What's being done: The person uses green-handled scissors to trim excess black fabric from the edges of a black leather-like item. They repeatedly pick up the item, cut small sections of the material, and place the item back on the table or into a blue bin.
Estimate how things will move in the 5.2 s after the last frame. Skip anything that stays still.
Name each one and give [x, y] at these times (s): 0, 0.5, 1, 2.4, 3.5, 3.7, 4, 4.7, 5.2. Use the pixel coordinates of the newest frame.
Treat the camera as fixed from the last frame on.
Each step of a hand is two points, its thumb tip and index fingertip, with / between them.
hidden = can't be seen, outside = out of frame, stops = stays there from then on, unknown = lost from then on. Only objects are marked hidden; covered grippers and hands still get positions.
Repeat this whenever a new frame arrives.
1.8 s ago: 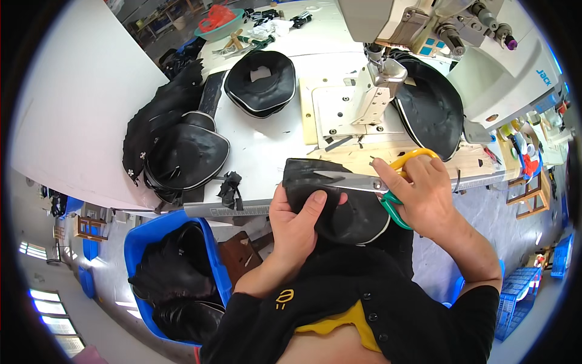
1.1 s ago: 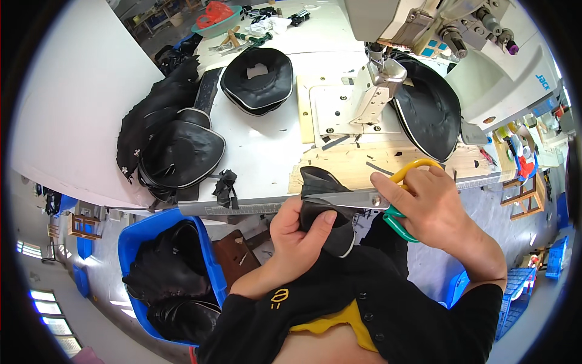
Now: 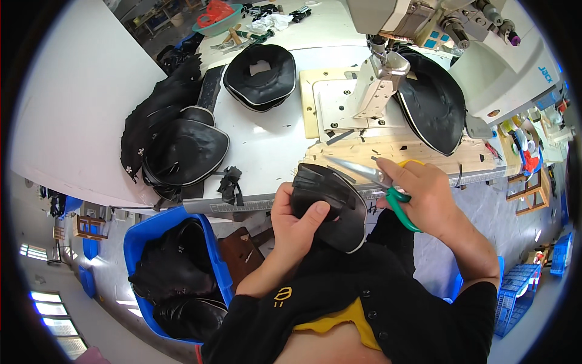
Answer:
green and yellow handled scissors: [380, 177] [367, 196] [369, 193] [367, 194] [363, 186] [362, 187] [361, 191] [369, 192] [368, 158]
black leather shoe upper with white trim: [332, 206] [330, 211] [330, 209] [326, 208] [328, 209] [328, 211] [330, 211] [329, 209] [313, 191]
left hand: [322, 201]/[309, 192] [308, 194]/[296, 182] [312, 196]/[297, 184] [306, 193]/[294, 182] [307, 193]/[295, 181] [312, 193]/[298, 184] [314, 195]/[299, 184] [310, 193]/[296, 183] [301, 163]/[298, 152]
right hand: [383, 204]/[384, 164] [371, 226]/[369, 180] [375, 216]/[372, 175] [374, 211]/[370, 177] [368, 215]/[364, 174] [367, 216]/[361, 173] [371, 215]/[364, 176] [374, 217]/[372, 176] [362, 184]/[368, 146]

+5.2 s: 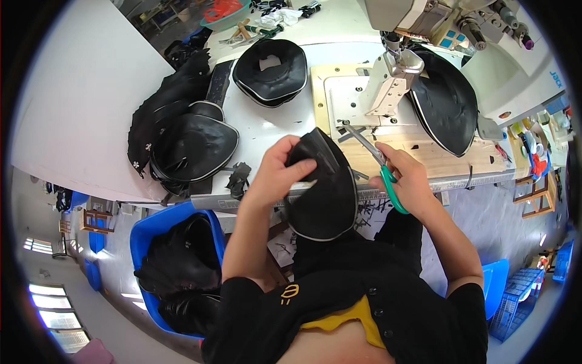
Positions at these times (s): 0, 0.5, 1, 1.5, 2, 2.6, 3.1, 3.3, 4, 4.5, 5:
green and yellow handled scissors: [379, 157] [361, 145] [361, 148] [361, 149] [369, 139] [369, 138] [366, 138] [364, 139] [357, 120] [363, 121] [363, 123]
black leather shoe upper with white trim: [323, 189] [280, 145] [266, 96] [282, 72] [276, 71] [267, 76] stops
black leather shoe upper with white trim: [197, 147] [197, 147] [197, 147] [197, 147] [197, 147] [197, 147] [175, 153] [140, 157] [345, 199] stops
left hand: [312, 160]/[309, 149] [258, 131]/[263, 125] [247, 43]/[254, 27] [243, 52]/[231, 44] [305, 103]/[304, 93] [185, 150]/[167, 140] [160, 147]/[153, 145] [151, 122]/[148, 128] [320, 130]/[317, 121] [338, 179]/[338, 162] [336, 188]/[342, 176]
right hand: [373, 183]/[380, 145] [361, 161]/[366, 135] [363, 160]/[365, 136] [364, 162]/[365, 139] [366, 157]/[376, 130] [371, 156]/[376, 131] [368, 156]/[373, 130] [368, 155]/[372, 129] [355, 150]/[346, 109] [356, 148]/[354, 122] [360, 153]/[349, 123]

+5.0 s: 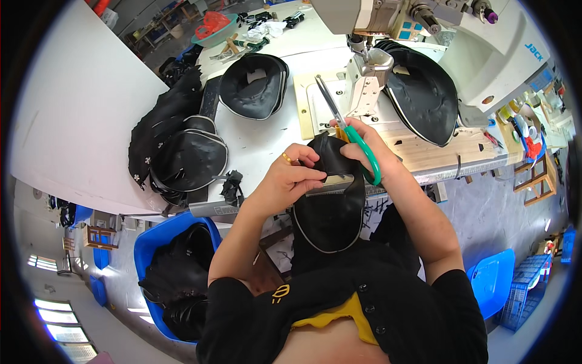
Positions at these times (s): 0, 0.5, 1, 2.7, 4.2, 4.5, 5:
green and yellow handled scissors: [343, 124] [340, 145] [335, 139] [370, 155] [344, 145] [344, 147] [330, 144]
black leather shoe upper with white trim: [328, 193] [325, 185] [322, 183] [326, 188] [325, 199] [325, 196] [315, 200]
left hand: [321, 187]/[325, 175] [321, 159]/[321, 160] [315, 153]/[313, 153] [311, 140]/[311, 141] [225, 183]/[220, 184] [256, 201]/[228, 179] [298, 184]/[304, 172]
right hand: [342, 152]/[330, 125] [322, 167]/[337, 137] [324, 168]/[331, 139] [387, 161]/[372, 143] [341, 164]/[344, 136] [338, 167]/[340, 139] [322, 171]/[323, 136]

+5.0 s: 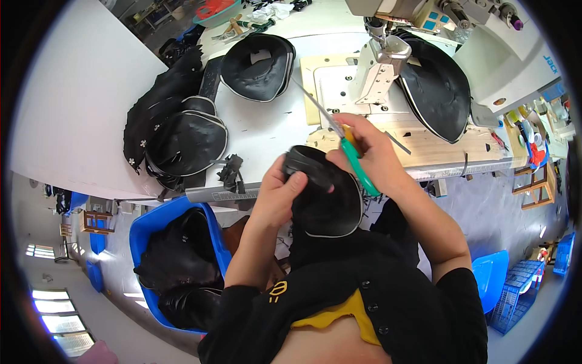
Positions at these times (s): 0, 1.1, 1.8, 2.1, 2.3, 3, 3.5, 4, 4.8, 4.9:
green and yellow handled scissors: [341, 133] [353, 174] [357, 177] [364, 177] [367, 177] [364, 186] [362, 192] [364, 187] [372, 171] [373, 175]
black leather shoe upper with white trim: [325, 193] [319, 193] [325, 206] [313, 207] [321, 205] [326, 214] [326, 219] [326, 215] [321, 208] [320, 206]
thin grey fabric strip: hidden hidden hidden hidden hidden hidden hidden [292, 205] [284, 202] [280, 196]
left hand: [305, 173]/[311, 161] [298, 186]/[296, 172] [306, 197]/[309, 175] [291, 198]/[284, 188] [300, 197]/[291, 189] [314, 202]/[303, 195] [316, 209]/[307, 199] [306, 202]/[294, 192] [299, 192]/[292, 183] [296, 188]/[290, 180]
right hand: [331, 161]/[334, 123] [367, 184]/[353, 156] [378, 179]/[355, 153] [386, 184]/[364, 156] [381, 186]/[364, 156] [376, 194]/[364, 162] [374, 206]/[362, 171] [374, 200]/[366, 166] [373, 202]/[371, 158] [373, 210]/[370, 162]

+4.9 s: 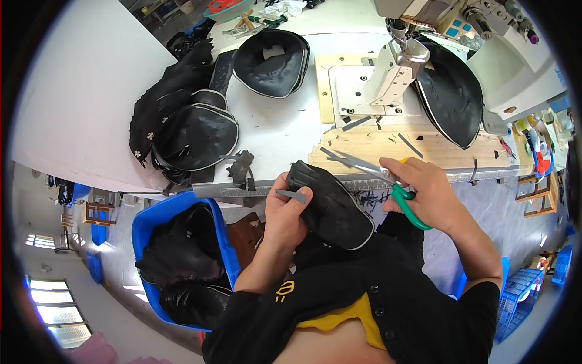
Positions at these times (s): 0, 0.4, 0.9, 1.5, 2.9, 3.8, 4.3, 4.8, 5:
green and yellow handled scissors: [387, 176] [367, 197] [368, 192] [367, 192] [372, 192] [370, 188] [371, 182] [374, 181] [367, 186]
thin grey fabric strip: [292, 195] [274, 196] [279, 200] [287, 207] [284, 202] [287, 203] [293, 197] [293, 193] [292, 191]
left hand: [309, 187]/[302, 178] [303, 189]/[296, 176] [303, 190]/[298, 173] [316, 199]/[306, 192] [306, 193]/[299, 188] [315, 195]/[308, 188] [324, 191]/[312, 189] [323, 187]/[312, 184] [320, 184]/[308, 182]
right hand: [385, 211]/[384, 163] [370, 227]/[366, 183] [378, 216]/[370, 177] [377, 216]/[370, 176] [381, 215]/[375, 175] [381, 214]/[375, 173] [389, 189]/[377, 162] [390, 190]/[380, 163] [375, 203]/[371, 170]

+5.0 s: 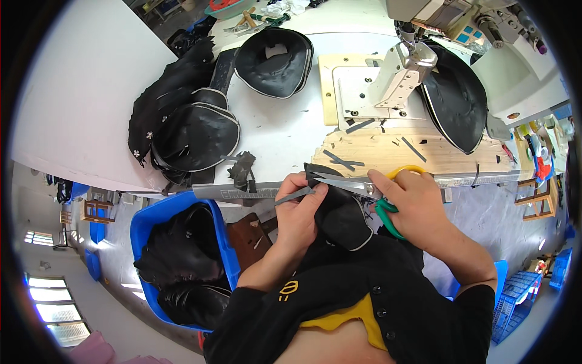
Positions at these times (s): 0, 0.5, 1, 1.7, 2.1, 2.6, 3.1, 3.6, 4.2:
green and yellow handled scissors: [371, 190] [376, 192] [382, 168] [386, 145] [434, 155] [515, 146] [486, 127] [473, 112] [485, 149]
black leather shoe upper with white trim: [339, 208] [336, 203] [338, 206] [335, 176] [389, 158] [476, 136] [454, 109] [448, 92] [452, 95]
thin grey fabric strip: [295, 195] [286, 187] [288, 194] [270, 194] hidden hidden hidden hidden hidden
left hand: [323, 187]/[312, 185] [319, 181]/[309, 175] [316, 189]/[308, 179] [278, 134]/[268, 126] [329, 181]/[300, 147] [448, 173]/[435, 124] [427, 126]/[418, 108] [437, 114]/[410, 90] [169, 149]/[155, 147]
right hand: [379, 207]/[376, 175] [369, 218]/[368, 177] [377, 192]/[382, 150] [376, 171]/[373, 138] [412, 169]/[424, 133] [503, 154]/[503, 124] [474, 135]/[484, 123] [467, 121]/[481, 111] [471, 152]/[486, 140]

